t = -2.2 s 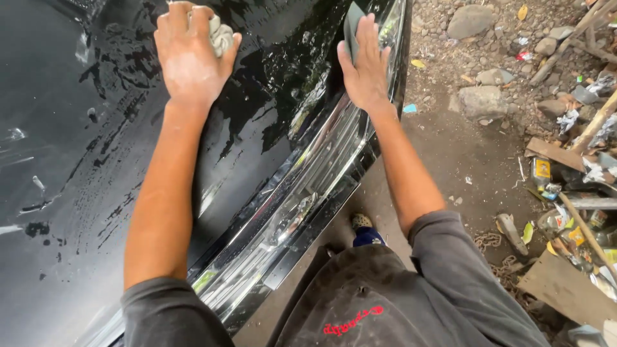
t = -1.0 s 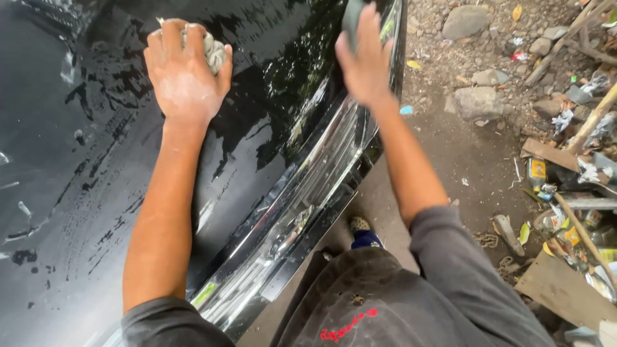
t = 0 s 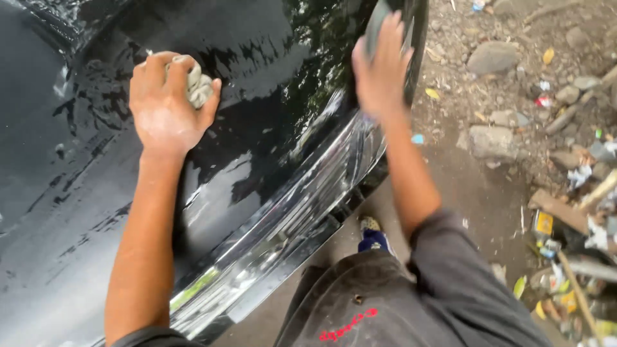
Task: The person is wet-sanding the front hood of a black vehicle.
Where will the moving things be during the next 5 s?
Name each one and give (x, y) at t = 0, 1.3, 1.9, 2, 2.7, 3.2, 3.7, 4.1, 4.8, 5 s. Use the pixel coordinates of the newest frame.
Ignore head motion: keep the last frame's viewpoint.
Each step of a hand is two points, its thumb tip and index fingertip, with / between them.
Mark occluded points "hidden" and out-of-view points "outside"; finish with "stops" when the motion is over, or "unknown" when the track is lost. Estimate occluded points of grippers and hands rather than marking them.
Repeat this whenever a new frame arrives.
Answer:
crumpled beige rag: (195, 83) (165, 152) (44, 176) (48, 183) (48, 228) stops
gray-green sandpaper sheet: (378, 29) (279, 34) (297, 126) (286, 93) (327, 106) (316, 103) (313, 79) (318, 103) (197, 43) (282, 127)
left hand: (207, 88)/(188, 73) (181, 142)/(155, 142) (82, 162)/outside (102, 164)/outside (341, 143)/(301, 93) (343, 105)/(302, 88) (328, 69)/(281, 57) (328, 89)/(281, 79) (221, 32)/(169, 22) (297, 112)/(249, 102)
right hand: (361, 42)/(392, 14) (272, 56)/(277, 0) (291, 140)/(287, 82) (285, 112)/(280, 54) (337, 84)/(323, 95) outside outside outside outside outside

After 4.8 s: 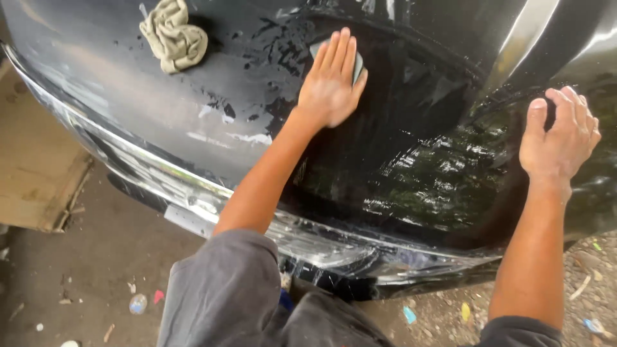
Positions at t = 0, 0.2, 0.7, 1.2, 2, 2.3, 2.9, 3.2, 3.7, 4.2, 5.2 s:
crumpled beige rag: (174, 37) (174, 37) (165, 33) (351, 56) (394, 70) (380, 63) (566, 103) (562, 111) (577, 116) (590, 116) (588, 118)
gray-green sandpaper sheet: (344, 63) (310, 153) (304, 162) (282, 144) (241, 160) (323, 202) (382, 152) (367, 47) (356, 52) (330, 31) (334, 43)
left hand: (362, 75)/(346, 37) (328, 159)/(315, 118) (315, 167)/(315, 129) (294, 162)/(289, 120) (222, 165)/(252, 128) (327, 213)/(315, 163) (404, 155)/(386, 108) (391, 72)/(367, 33) (374, 64)/(353, 29) (351, 41)/(330, 5) (356, 55)/(338, 18)
right hand: (541, 111)/(546, 99) (503, 91)/(516, 74) (170, 67)/(166, 23) (339, 89)/(343, 44) (387, 69)/(399, 68) (369, 65)/(382, 64) (564, 107)/(573, 107) (552, 115)/(562, 117) (556, 124)/(577, 115) (569, 121)/(593, 108) (568, 126)/(586, 115)

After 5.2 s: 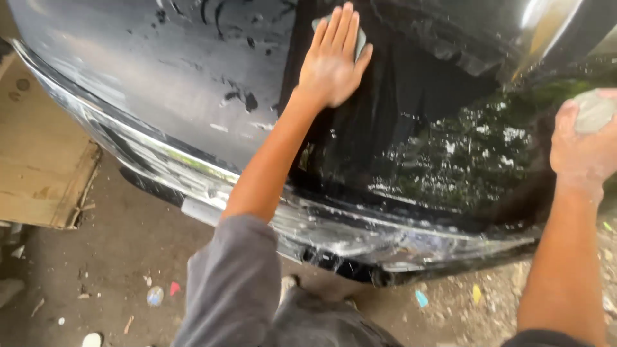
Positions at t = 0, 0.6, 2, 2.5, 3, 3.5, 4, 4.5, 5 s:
crumpled beige rag: (593, 111) (573, 110) (571, 113) (605, 125) (606, 123) (604, 127) (601, 130) (594, 136) (599, 130)
gray-green sandpaper sheet: (347, 38) (349, 125) (405, 75) (399, 101) (410, 129) (422, 133) (423, 165) (400, 184) (370, 169)
left hand: (368, 50)/(351, 13) (370, 140)/(355, 97) (428, 89)/(412, 49) (423, 107)/(406, 67) (433, 146)/(419, 100) (442, 155)/(434, 108) (444, 187)/(437, 141) (416, 207)/(411, 163) (390, 187)/(379, 144)
right hand: (573, 119)/(591, 107) (556, 119)/(575, 110) (556, 117)/(580, 104) (584, 136)/(609, 121) (588, 135)/(611, 123) (585, 138)/(613, 126) (581, 138)/(608, 125) (575, 143)/(600, 131) (584, 140)/(606, 127)

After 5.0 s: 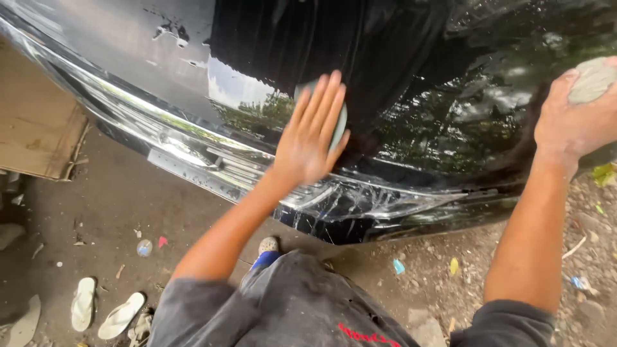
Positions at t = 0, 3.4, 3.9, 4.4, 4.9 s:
crumpled beige rag: (590, 80) outside outside outside (614, 81)
gray-green sandpaper sheet: (329, 113) outside outside (372, 8) (385, 16)
left hand: (349, 133)/(338, 86) (376, 14)/outside unknown
right hand: (573, 92)/(597, 76) outside (608, 96)/outside (598, 98)/(614, 98) (584, 99)/outside

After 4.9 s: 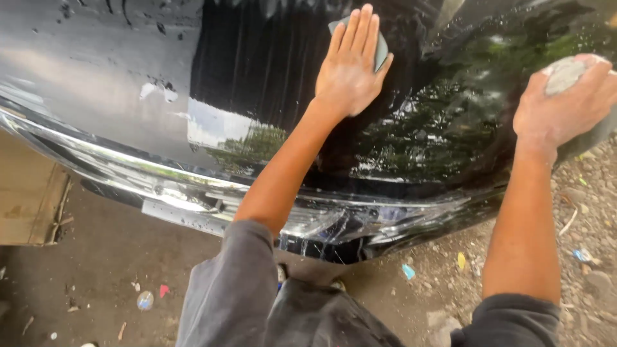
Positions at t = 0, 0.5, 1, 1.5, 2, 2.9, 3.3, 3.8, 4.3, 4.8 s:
crumpled beige rag: (566, 74) (554, 77) (546, 74) (540, 73) (530, 71) (530, 71) (538, 67) (340, 220) (226, 257) (259, 58)
gray-green sandpaper sheet: (366, 44) (390, 52) (394, 71) (389, 78) (377, 193) (346, 140) (341, 171) (287, 213) (261, 247) (334, 163)
left hand: (386, 69)/(367, 26) (409, 75)/(392, 33) (414, 95)/(395, 52) (396, 95)/(389, 61) (377, 198)/(360, 162) (371, 143)/(350, 102) (363, 182)/(345, 142) (259, 221)/(295, 200) (219, 273)/(270, 233) (268, 76)/(260, 36)
right hand: (544, 92)/(580, 70) (533, 91)/(570, 70) (524, 86)/(556, 66) (520, 82)/(566, 62) (519, 69)/(526, 81) (514, 86)/(543, 65) (520, 82)/(549, 61) (313, 225)/(337, 194) (266, 257)/(269, 228) (326, 165)/(371, 162)

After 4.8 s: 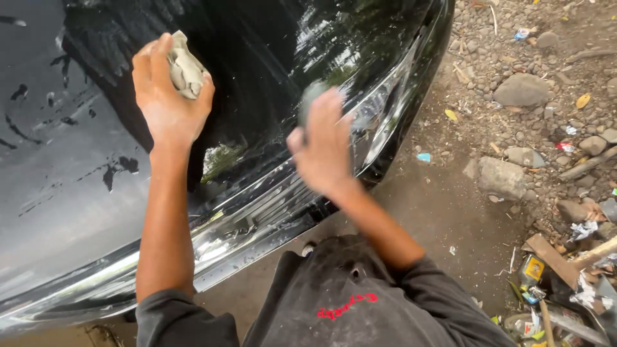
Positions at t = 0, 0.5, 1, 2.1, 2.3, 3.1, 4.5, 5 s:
crumpled beige rag: (185, 69) (192, 64) (201, 59) outside outside (144, 111) (138, 119) (137, 114)
gray-green sandpaper sheet: (314, 106) (388, 30) (393, 12) (299, 55) (293, 59) (223, 11) (144, 35) hidden
left hand: (205, 80)/(172, 47) (206, 77)/(181, 42) (241, 82)/(207, 41) outside outside (160, 105)/(126, 108) (152, 114)/(111, 107) (157, 114)/(115, 109)
right hand: (311, 112)/(339, 80) (358, 55)/(389, 32) (369, 29)/(399, 10) (291, 73)/(286, 30) (281, 76)/(281, 24) (215, 35)/outside (130, 58)/(130, 22) unknown

